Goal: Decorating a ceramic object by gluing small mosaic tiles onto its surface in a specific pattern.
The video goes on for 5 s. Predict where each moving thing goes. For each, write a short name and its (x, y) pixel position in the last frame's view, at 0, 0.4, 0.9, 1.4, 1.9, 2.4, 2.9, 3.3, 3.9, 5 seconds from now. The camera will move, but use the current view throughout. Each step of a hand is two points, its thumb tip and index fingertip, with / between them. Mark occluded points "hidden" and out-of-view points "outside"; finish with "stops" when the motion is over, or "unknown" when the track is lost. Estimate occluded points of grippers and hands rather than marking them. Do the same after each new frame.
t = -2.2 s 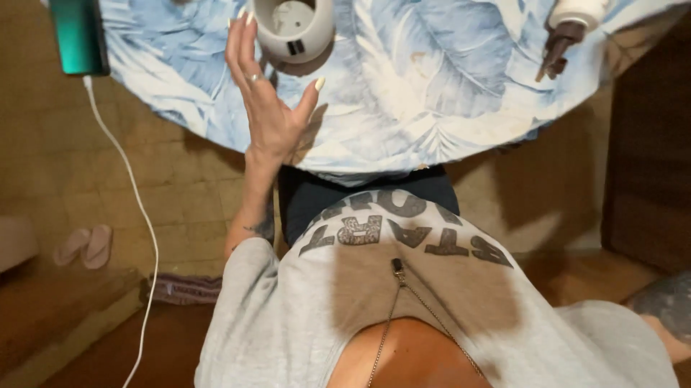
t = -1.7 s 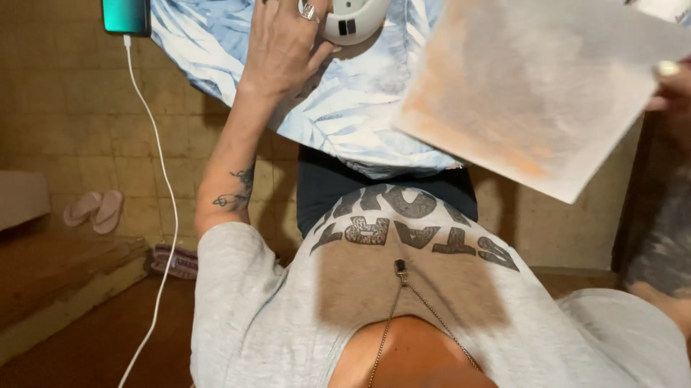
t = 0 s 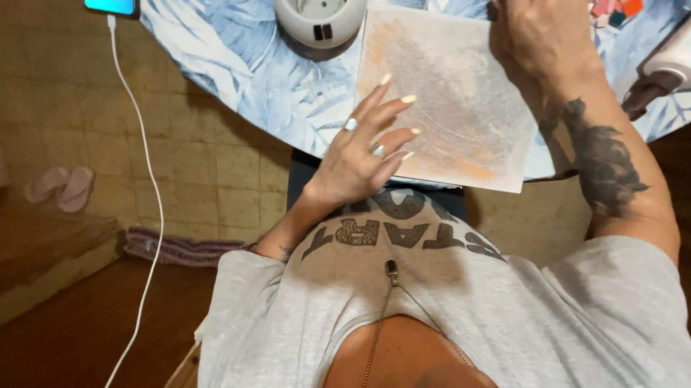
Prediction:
small blue mosaic tile: hidden (446, 99) (448, 97) (447, 101) (447, 107) (463, 135) (457, 140) (449, 123) outside outside
white glue bottle with brown nozzle: (669, 59) (669, 59) (669, 59) (669, 59) (669, 59) (669, 59) outside outside hidden outside
left hand: (407, 143)/(412, 127) (446, 122)/(443, 80) (446, 104)/(452, 89) (449, 110)/(451, 92) (449, 117)/(452, 96) (452, 145)/(458, 127) (449, 146)/(456, 136) (442, 130)/(447, 115) outside outside
right hand: outside (460, 94)/(444, 97) (464, 96)/(440, 101) (462, 97)/(446, 109) (469, 93)/(441, 112) (469, 136)/(469, 127) (670, 58)/outside outside/(688, 57) unknown

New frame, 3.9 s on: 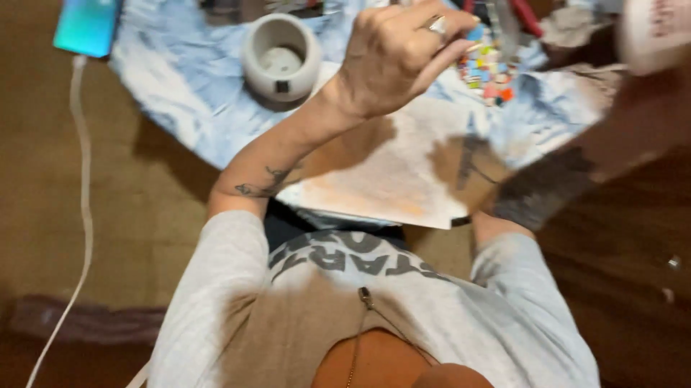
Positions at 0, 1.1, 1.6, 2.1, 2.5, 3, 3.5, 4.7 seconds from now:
left hand: (472, 48)/(471, 31) (470, 49)/(457, 39) (466, 48)/(457, 35) (467, 48)/(454, 36) (467, 48)/(457, 35) (468, 49)/(456, 38) (468, 49)/(456, 37) (470, 46)/(459, 32)

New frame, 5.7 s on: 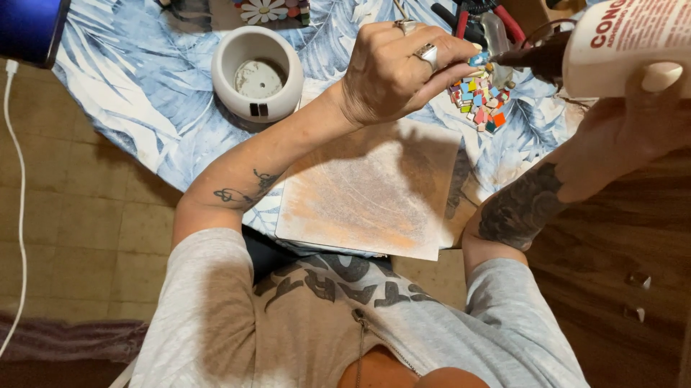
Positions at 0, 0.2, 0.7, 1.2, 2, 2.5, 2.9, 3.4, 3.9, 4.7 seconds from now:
right hand: (652, 67)/outside (633, 66)/(685, 57) (643, 67)/outside (630, 71)/outside (633, 64)/outside (644, 62)/outside (650, 67)/outside (648, 64)/outside (645, 73)/outside (647, 85)/(684, 23)

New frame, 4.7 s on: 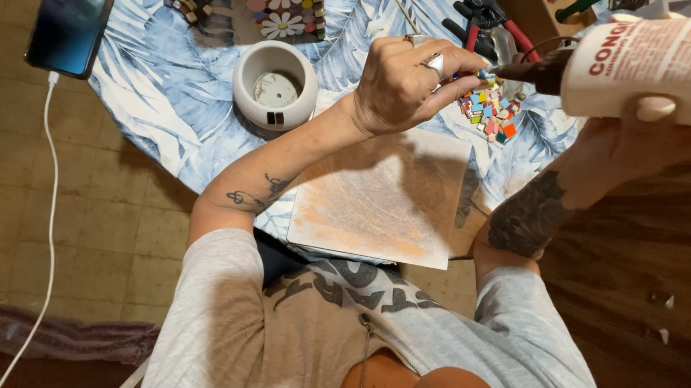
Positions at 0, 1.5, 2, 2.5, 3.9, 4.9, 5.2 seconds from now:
small blue mosaic tile: (485, 74) (489, 63) (504, 99) (431, 171) (437, 201) (497, 182) (480, 172)
white glue bottle with brown nozzle: (627, 69) hidden (563, 154) (572, 174) (566, 178) stops
left hand: (485, 78)/(480, 64) (484, 74)/(476, 57) (495, 110)/(492, 91) (416, 172)/(419, 172) (425, 199)/(430, 201) (304, 182)/(286, 194) (270, 167)/(248, 177)

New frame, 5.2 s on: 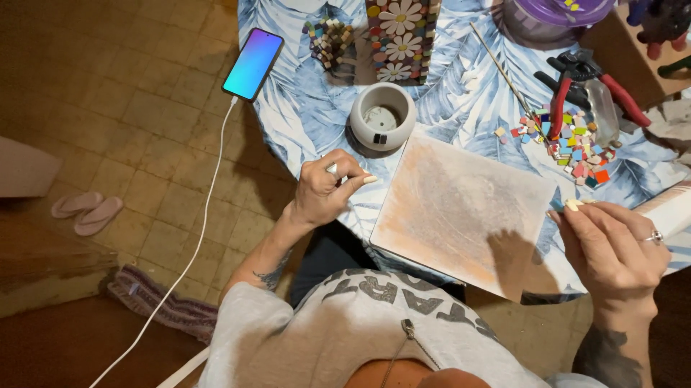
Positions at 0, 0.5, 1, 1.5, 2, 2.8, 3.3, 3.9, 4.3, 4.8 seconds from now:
round white ceramic pot: (382, 116) (382, 116) (385, 117) (384, 117) (404, 152) (454, 204) (450, 211) (451, 212) (456, 213) (461, 214)
small blue mosaic tile: (558, 205) (559, 203) (561, 207) (559, 220) (550, 225) (467, 226) (458, 226) (457, 227) (461, 227) (465, 224)
left hand: (372, 177)/(354, 182) (376, 183)/(368, 117) (368, 157)/(382, 122) (365, 153)/(371, 128) (392, 185)/(396, 157) (435, 235)/(437, 211) (443, 250)/(432, 220) (437, 250)/(429, 221) (439, 247)/(427, 221) (447, 250)/(444, 217)
right hand: (554, 210)/(570, 209) (556, 208)/(571, 207) (556, 213)/(572, 212) (553, 223)/(569, 225) (547, 228)/(561, 228) (467, 229)/(474, 217) (460, 227)/(469, 216) (456, 230)/(474, 225) (465, 229)/(466, 229) (459, 239)/(465, 228)

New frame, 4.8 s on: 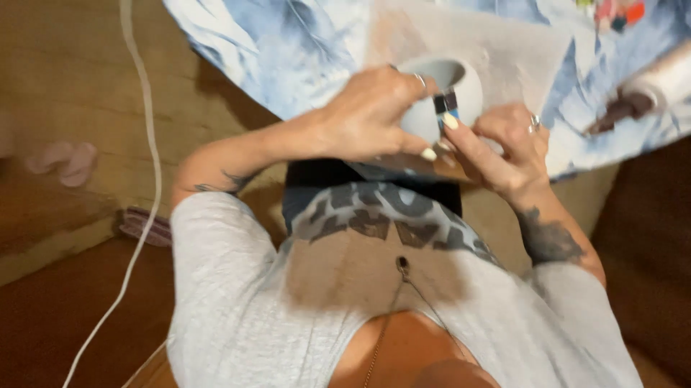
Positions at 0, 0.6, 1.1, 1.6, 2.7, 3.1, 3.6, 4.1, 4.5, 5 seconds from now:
round white ceramic pot: (443, 102) (441, 100) (438, 98) (443, 84) (443, 63) stops
small blue mosaic tile: (448, 115) (451, 113) (448, 113) (444, 100) (450, 84) stops
left hand: (429, 150)/(424, 109) (428, 149)/(420, 114) (431, 151)/(426, 111) (436, 131)/(434, 87) (442, 110)/(429, 84) (442, 108)/(434, 82) (443, 109)/(435, 83) (441, 111)/(432, 84) (443, 110)/(433, 82) (442, 110)/(428, 78)
right hand: (441, 136)/(447, 121) (456, 126)/(453, 122) (454, 125)/(450, 118) (476, 126)/(503, 97) (449, 91)/(466, 74) stops

